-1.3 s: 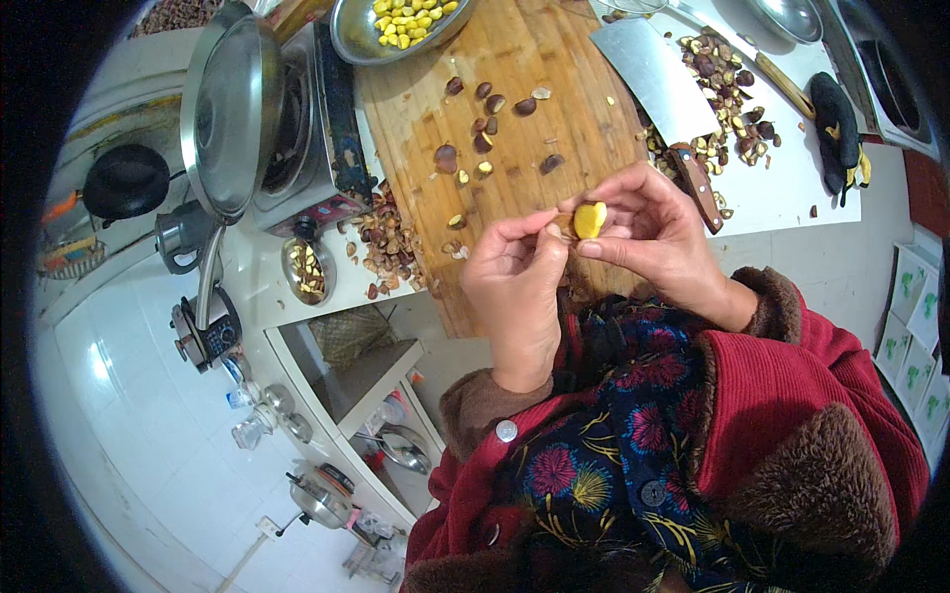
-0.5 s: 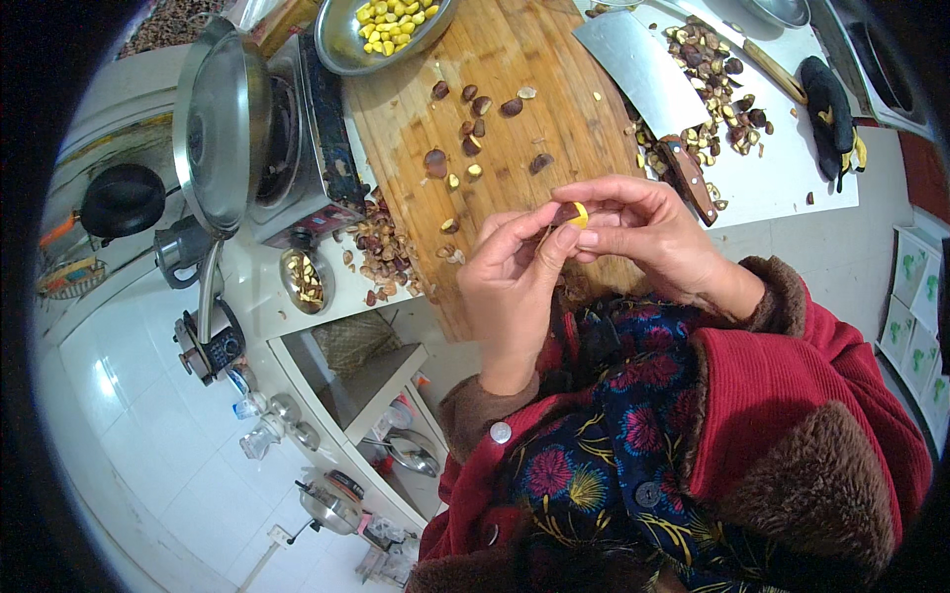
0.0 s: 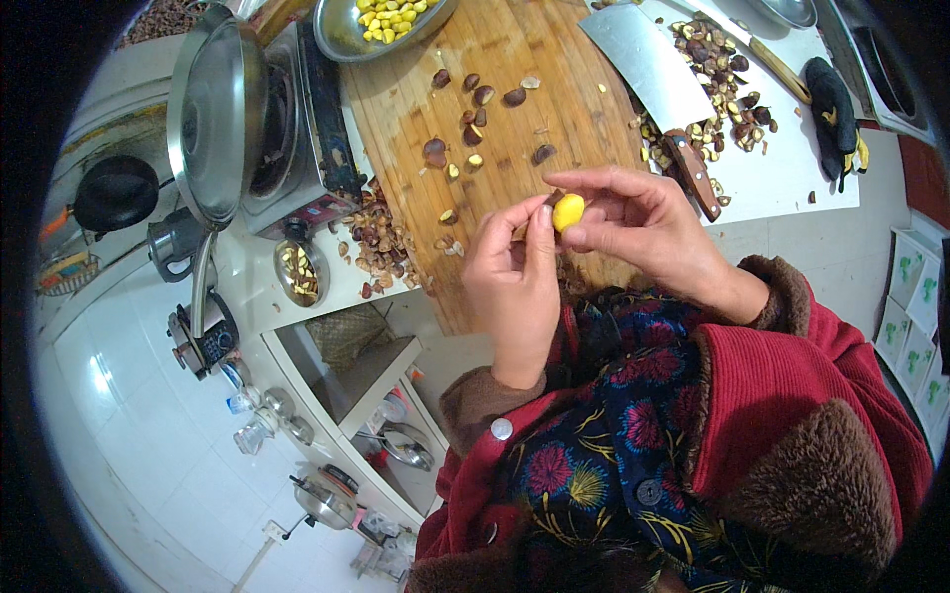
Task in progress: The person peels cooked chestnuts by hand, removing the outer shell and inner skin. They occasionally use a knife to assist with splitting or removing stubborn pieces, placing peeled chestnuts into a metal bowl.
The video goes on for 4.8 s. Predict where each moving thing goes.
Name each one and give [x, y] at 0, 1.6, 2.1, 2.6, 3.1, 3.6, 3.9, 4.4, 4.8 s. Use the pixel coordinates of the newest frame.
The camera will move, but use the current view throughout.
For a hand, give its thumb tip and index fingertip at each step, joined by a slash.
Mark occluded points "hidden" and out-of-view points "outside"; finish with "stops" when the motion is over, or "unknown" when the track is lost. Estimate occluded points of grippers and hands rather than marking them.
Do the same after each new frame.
brown-skinned chestnut piece: [433, 148] [483, 174] [539, 188] [544, 205] [566, 201] [604, 168] [610, 192] [598, 201] [591, 200]
left hand: [544, 212]/[543, 204] [475, 179]/[485, 175] [525, 203]/[515, 182] [528, 212]/[522, 203] [544, 210]/[540, 201] [583, 223]/[587, 222] [591, 208]/[583, 191] [575, 212]/[572, 197] [561, 203]/[569, 197]
right hand: [577, 229]/[555, 185] [508, 202]/[491, 159] [555, 198]/[534, 170] [558, 216]/[547, 193] [575, 205]/[555, 191] [619, 186]/[588, 159] [613, 215]/[608, 188] [605, 222]/[605, 200] [608, 212]/[587, 190]

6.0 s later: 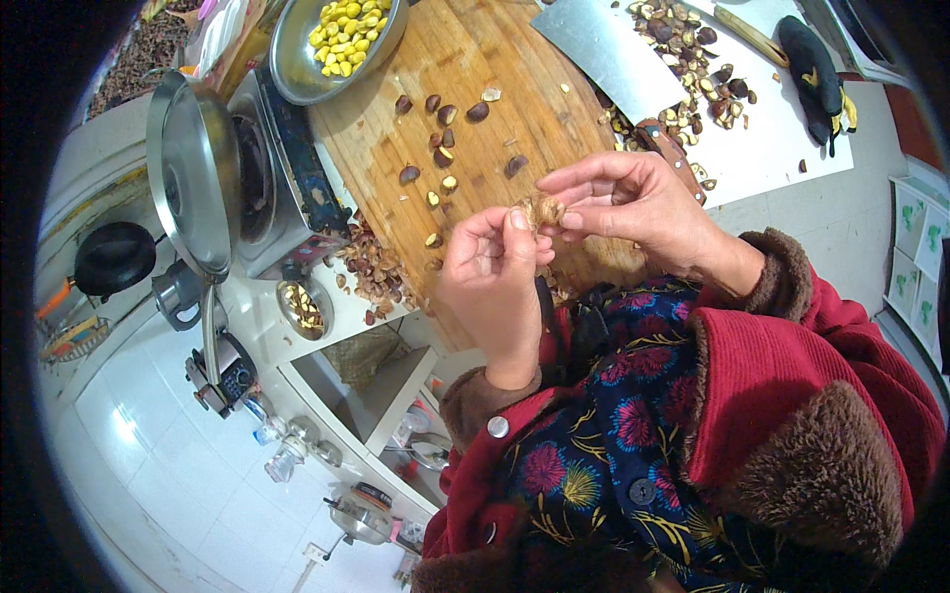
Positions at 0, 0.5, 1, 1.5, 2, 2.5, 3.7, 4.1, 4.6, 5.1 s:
brown-skinned chestnut piece: [546, 212] [577, 181] [581, 177] [583, 189] [578, 198] [580, 182] [587, 177] [582, 185] [579, 191] [575, 191]
left hand: [512, 211]/[512, 211] [563, 187]/[563, 167] [580, 195]/[562, 164] [582, 201]/[570, 170] [566, 201]/[565, 176] [557, 189]/[556, 169] [531, 199]/[543, 194] [560, 205]/[558, 190] [553, 199]/[548, 195] [567, 202]/[554, 178]
right hand: [572, 212]/[547, 192] [602, 183]/[580, 158] [601, 194]/[585, 163] [593, 204]/[592, 178] [589, 213]/[589, 184] [592, 190]/[576, 169] [603, 183]/[573, 161] [594, 192]/[575, 169] [592, 202]/[575, 177] [588, 201]/[570, 176]

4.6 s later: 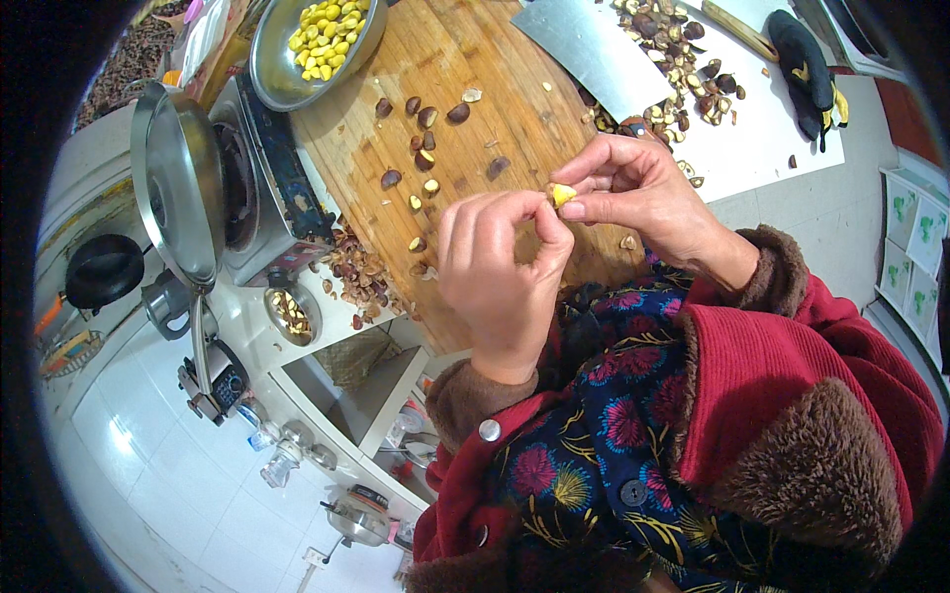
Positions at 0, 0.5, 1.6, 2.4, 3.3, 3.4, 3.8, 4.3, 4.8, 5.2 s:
brown-skinned chestnut piece: [561, 194] [557, 194] [553, 188] [554, 194] [562, 158] [561, 159] [548, 185] [521, 204] hidden hidden
cleaver with wooden handle: [604, 73] [604, 73] [604, 73] [604, 73] [604, 73] [604, 73] [604, 73] [603, 65] [602, 240] [601, 242]
left hand: [535, 203]/[529, 199] [549, 206]/[536, 181] [546, 206]/[536, 178] [545, 208]/[537, 194] [537, 222]/[532, 212] [532, 222]/[525, 208] [553, 198]/[537, 167] [516, 210]/[511, 198] [521, 221]/[513, 211] [524, 225]/[514, 215]
right hand: [575, 205]/[557, 180] [570, 204]/[552, 179] [574, 195]/[550, 177] [569, 209]/[542, 177] [590, 142]/[552, 143] [589, 142]/[554, 150] [572, 157]/[552, 174] [653, 142]/[642, 89] [685, 278]/[660, 224] [681, 285]/[662, 234]

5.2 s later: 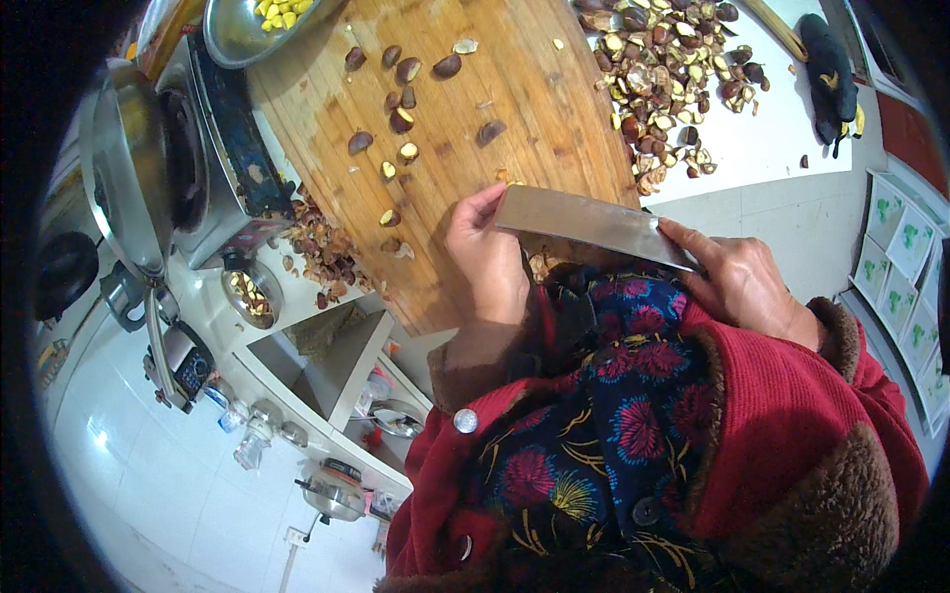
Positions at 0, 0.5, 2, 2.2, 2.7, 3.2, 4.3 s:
dark brown chestnut piece: [490, 132] [490, 132] [490, 132] [502, 138] [541, 159] [572, 196] [584, 231]
cleaver with wooden handle: [612, 231] [586, 218] [635, 39] [634, 30] [648, 47] stops
left hand: [513, 199]/[502, 187] [514, 194]/[505, 184] [392, 33]/[371, 20] [518, 134]/[509, 113] [538, 175]/[512, 139] [561, 212]/[548, 188] [564, 226]/[561, 214]
right hand: [689, 280]/[673, 224] [656, 254]/[645, 221] [689, 120]/[684, 77] [686, 126]/[681, 89] [584, 188]/[561, 141] [610, 212]/[593, 166] [629, 236]/[601, 213]

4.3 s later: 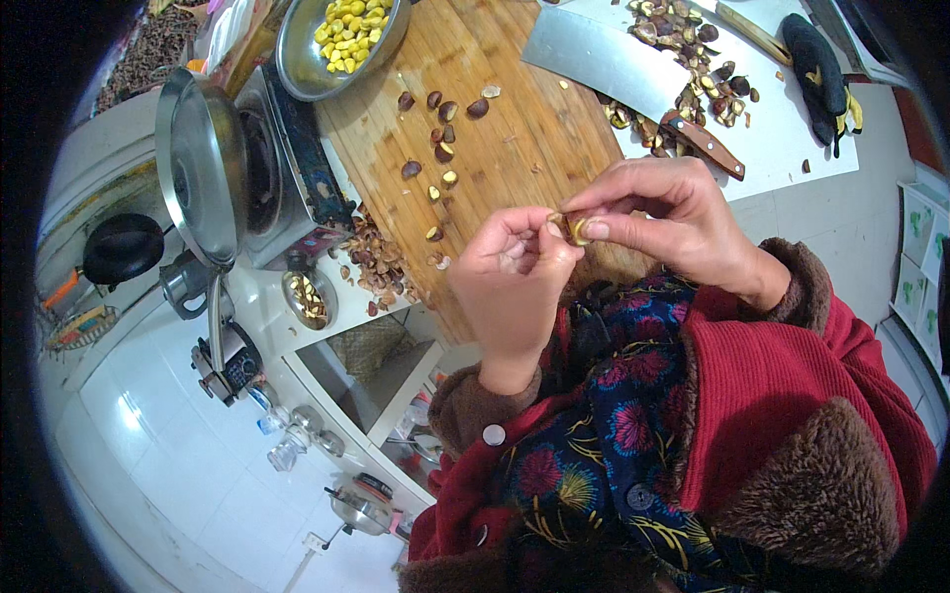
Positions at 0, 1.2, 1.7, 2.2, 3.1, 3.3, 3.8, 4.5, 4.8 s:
dark brown chestnut piece: [576, 228] [607, 178] [598, 198] [588, 204] [594, 206] [599, 192] [595, 189] [587, 184] [583, 188]
left hand: [554, 221]/[552, 212] [581, 196]/[577, 164] [582, 206]/[575, 180] [569, 203]/[565, 182] [571, 211]/[569, 189] [560, 208]/[566, 184] [568, 195]/[577, 177] [559, 189]/[552, 183] [556, 189]/[556, 185]
right hand: [598, 221]/[577, 205] [635, 177]/[611, 160] [612, 218]/[604, 183] [602, 218]/[592, 190] [610, 221]/[607, 191] [616, 206]/[594, 172] [614, 198]/[596, 169] [588, 196]/[562, 167] [596, 196]/[564, 172]

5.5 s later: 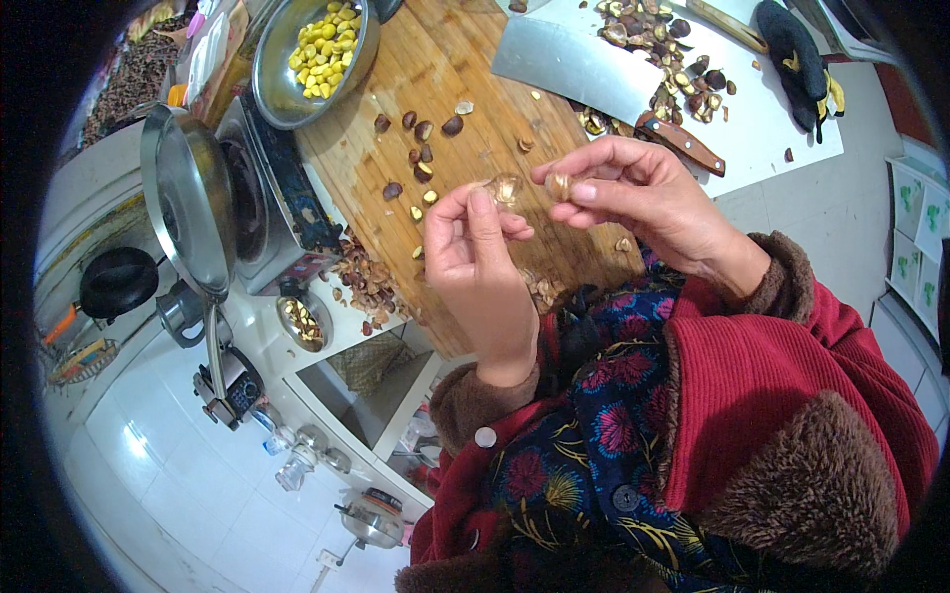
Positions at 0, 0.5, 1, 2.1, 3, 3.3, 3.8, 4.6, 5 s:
dark brown chestnut piece: [560, 187] [577, 185] [572, 194] [565, 213] stops
left hand: [486, 197]/[492, 184] [576, 214]/[564, 181] [562, 219]/[552, 195] [514, 208]/[513, 199] [551, 222]/[543, 210] [547, 226]/[540, 216] [532, 221]/[523, 215] [551, 218]/[541, 208] [544, 217]/[533, 215]
right hand: [584, 184]/[551, 152] [600, 166]/[565, 164] [591, 192]/[563, 177] [579, 214]/[550, 183] [584, 209]/[567, 186] [584, 217]/[563, 192] [575, 226]/[560, 196] [576, 214]/[573, 193] [575, 220]/[562, 196]

